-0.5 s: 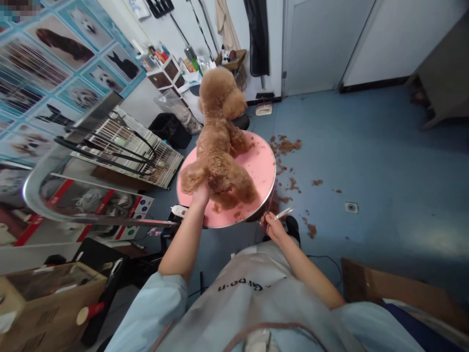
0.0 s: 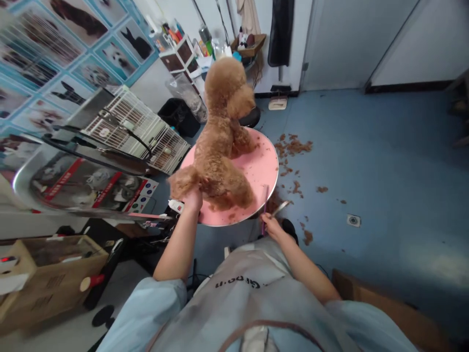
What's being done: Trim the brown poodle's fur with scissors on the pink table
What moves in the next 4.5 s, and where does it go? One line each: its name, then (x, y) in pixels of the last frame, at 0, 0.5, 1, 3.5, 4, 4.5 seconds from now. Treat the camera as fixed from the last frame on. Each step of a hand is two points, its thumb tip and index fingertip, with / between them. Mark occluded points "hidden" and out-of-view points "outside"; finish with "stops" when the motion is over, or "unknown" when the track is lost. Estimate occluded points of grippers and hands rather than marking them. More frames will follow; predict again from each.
silver grooming scissors: (276, 211) (279, 198) (277, 178) (264, 181) (258, 194) (275, 202)
purple grooming comb: (265, 207) (271, 190) (266, 179) (243, 181) (240, 203) (261, 189)
brown poodle: (218, 145) (220, 138) (222, 133) hidden hidden (212, 140)
right hand: (260, 218)/(263, 221) (263, 204)/(266, 209) (273, 182)/(275, 187) (243, 193)/(244, 192) (244, 202)/(247, 204) (250, 203)/(254, 206)

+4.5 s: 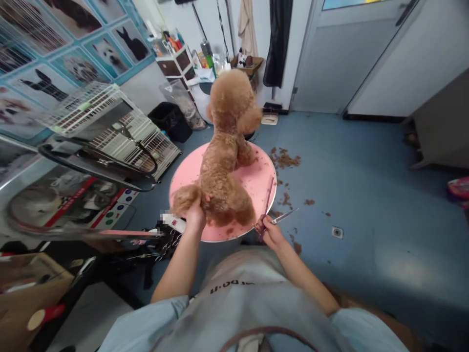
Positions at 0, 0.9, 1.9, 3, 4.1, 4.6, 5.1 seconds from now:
silver grooming scissors: (279, 219) (283, 216) (236, 220) (243, 210) (235, 212) (236, 213) (238, 216)
purple grooming comb: (267, 205) (272, 208) (253, 188) stops
right hand: (255, 220)/(257, 221) (265, 218)/(269, 225) (238, 230)/(237, 227) (239, 225)/(240, 214) (238, 225)/(237, 222) (235, 226)/(236, 220) (233, 233)/(233, 227)

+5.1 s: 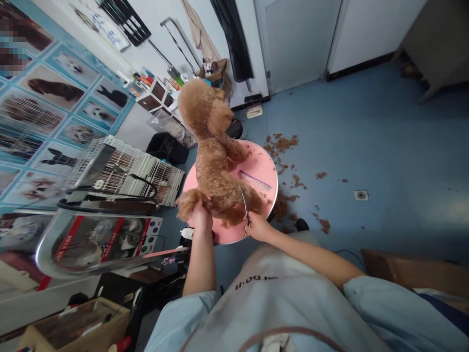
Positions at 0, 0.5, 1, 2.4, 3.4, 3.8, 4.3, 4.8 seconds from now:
silver grooming scissors: (246, 209) (250, 211) (251, 210) (260, 218) (264, 216) (258, 208) (257, 205) (255, 203)
right hand: (246, 227)/(244, 221) (244, 231)/(246, 222) (244, 230)/(247, 224) (250, 235)/(252, 230) (259, 234)/(258, 227) (258, 228)/(256, 221) (257, 225)/(251, 216) (256, 222)/(255, 215)

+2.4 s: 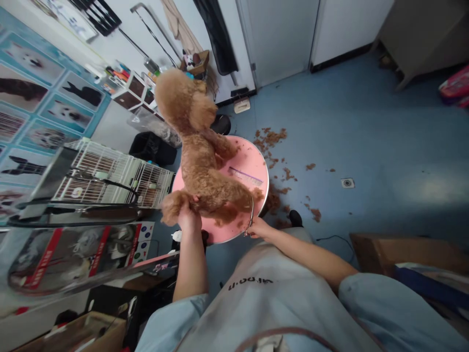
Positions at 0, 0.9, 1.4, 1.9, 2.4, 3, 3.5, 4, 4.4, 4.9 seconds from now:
silver grooming scissors: (252, 214) (256, 212) (250, 204) (248, 201) (246, 200) (242, 199) (234, 197) (232, 201) (232, 196) (233, 195)
right hand: (242, 232)/(244, 227) (252, 230)/(251, 223) (250, 225)/(248, 218) (249, 222)/(242, 213) (248, 219)/(246, 212) (246, 217)/(243, 211) (243, 212)/(240, 207) stops

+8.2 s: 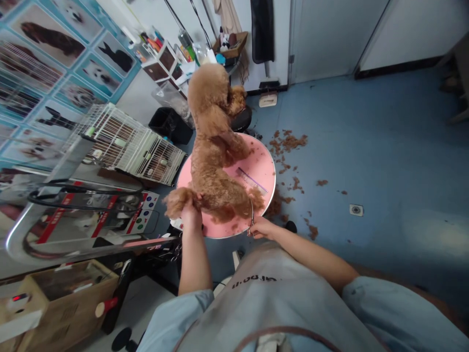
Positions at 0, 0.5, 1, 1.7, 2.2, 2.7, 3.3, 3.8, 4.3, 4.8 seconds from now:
silver grooming scissors: (252, 215) (253, 218) (246, 210) (236, 197) (238, 194) (240, 197) (245, 200) (249, 201) (251, 202) (253, 202)
brown poodle: (209, 156) (208, 157) (208, 155) (209, 147) stops

